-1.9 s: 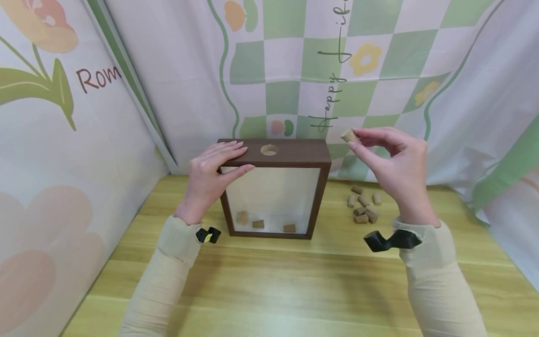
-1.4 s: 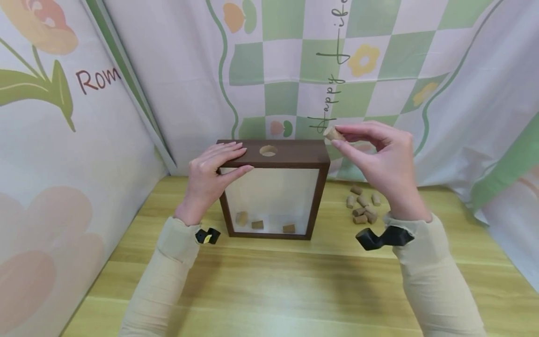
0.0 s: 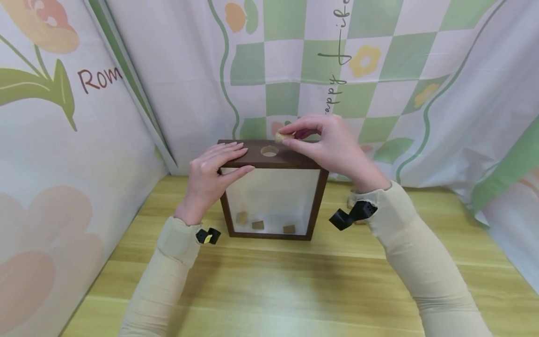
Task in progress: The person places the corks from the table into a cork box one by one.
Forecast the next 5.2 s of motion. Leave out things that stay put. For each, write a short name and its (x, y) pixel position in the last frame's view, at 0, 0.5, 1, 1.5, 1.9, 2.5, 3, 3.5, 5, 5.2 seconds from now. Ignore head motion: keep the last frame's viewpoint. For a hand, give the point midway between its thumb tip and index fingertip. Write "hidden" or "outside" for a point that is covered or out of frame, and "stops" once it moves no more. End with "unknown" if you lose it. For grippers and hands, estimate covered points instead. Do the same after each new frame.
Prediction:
light tan cork: (282, 138) (273, 145) (270, 150) (271, 191) (272, 226) stops
right hand: (292, 138) (286, 142) (284, 144) (284, 139) (316, 122) (367, 140) (381, 172) (383, 194) (369, 221) (369, 221)

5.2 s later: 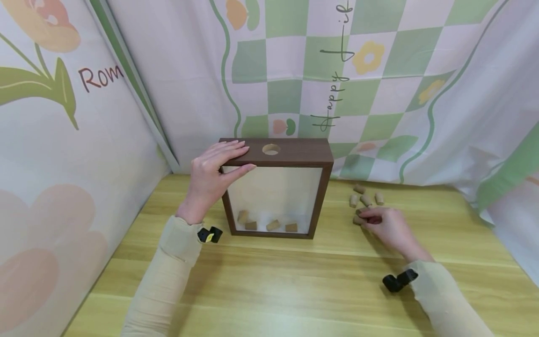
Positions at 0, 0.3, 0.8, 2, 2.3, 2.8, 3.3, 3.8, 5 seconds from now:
brown cork: (360, 220) (360, 216) (357, 203) (357, 147) (346, 140) (321, 131) (302, 121) (284, 123) (272, 147)
right hand: (372, 220) (372, 216) (368, 204) (371, 149) (362, 142) (337, 134) (319, 123) (300, 121) (279, 136)

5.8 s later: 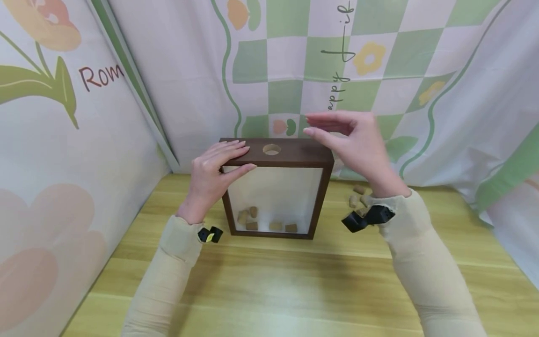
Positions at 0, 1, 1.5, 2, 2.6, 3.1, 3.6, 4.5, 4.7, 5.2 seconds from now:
brown cork: (370, 219) (370, 219) (370, 219) (370, 219) (370, 219) (370, 219) (370, 219) (370, 219) (373, 216) (377, 208)
right hand: (318, 125) (374, 162) (383, 183) (387, 202) (387, 217) (385, 218) (382, 218) (384, 217) (386, 216) (390, 209)

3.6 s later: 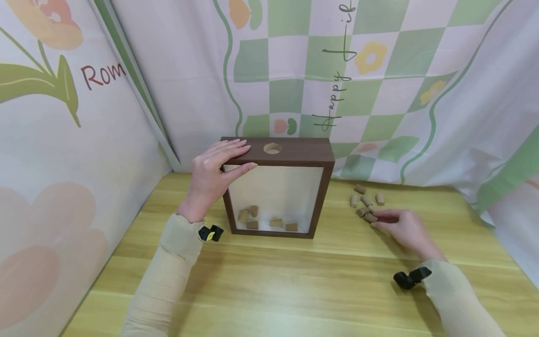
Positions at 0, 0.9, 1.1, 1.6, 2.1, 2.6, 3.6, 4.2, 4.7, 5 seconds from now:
brown cork: (371, 218) (371, 218) (374, 215) (378, 207) (376, 198) (371, 189) (362, 166) (334, 153) (308, 140) (297, 131)
right hand: (383, 218) (384, 217) (386, 216) (391, 208) (390, 200) (385, 191) (377, 169) (352, 156) (325, 141) (316, 131)

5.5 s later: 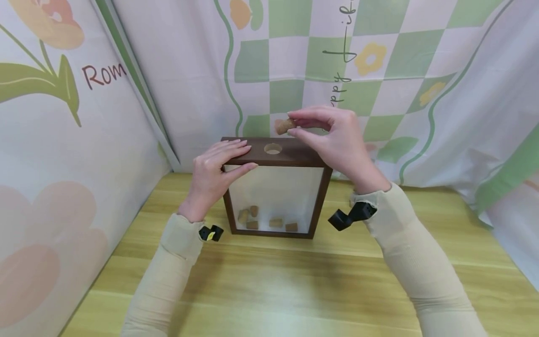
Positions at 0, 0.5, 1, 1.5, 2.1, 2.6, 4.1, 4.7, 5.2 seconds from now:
brown cork: (286, 125) (276, 139) (273, 149) (289, 216) stops
right hand: (300, 124) (290, 134) (288, 137) (298, 133) (343, 131) (369, 148) (390, 200) (387, 208) (386, 209)

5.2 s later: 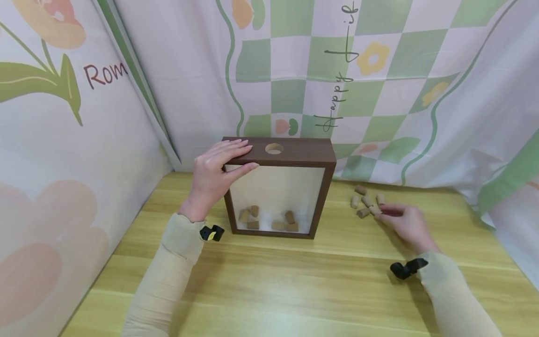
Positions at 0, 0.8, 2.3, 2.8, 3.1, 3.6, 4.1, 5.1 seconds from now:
pale beige cork: (376, 212) (380, 207) (368, 190) (363, 182) (361, 175) (359, 162) (343, 151) (289, 128)
right hand: (388, 210) (392, 206) (383, 191) (378, 184) (376, 178) (377, 164) (361, 155) (307, 128)

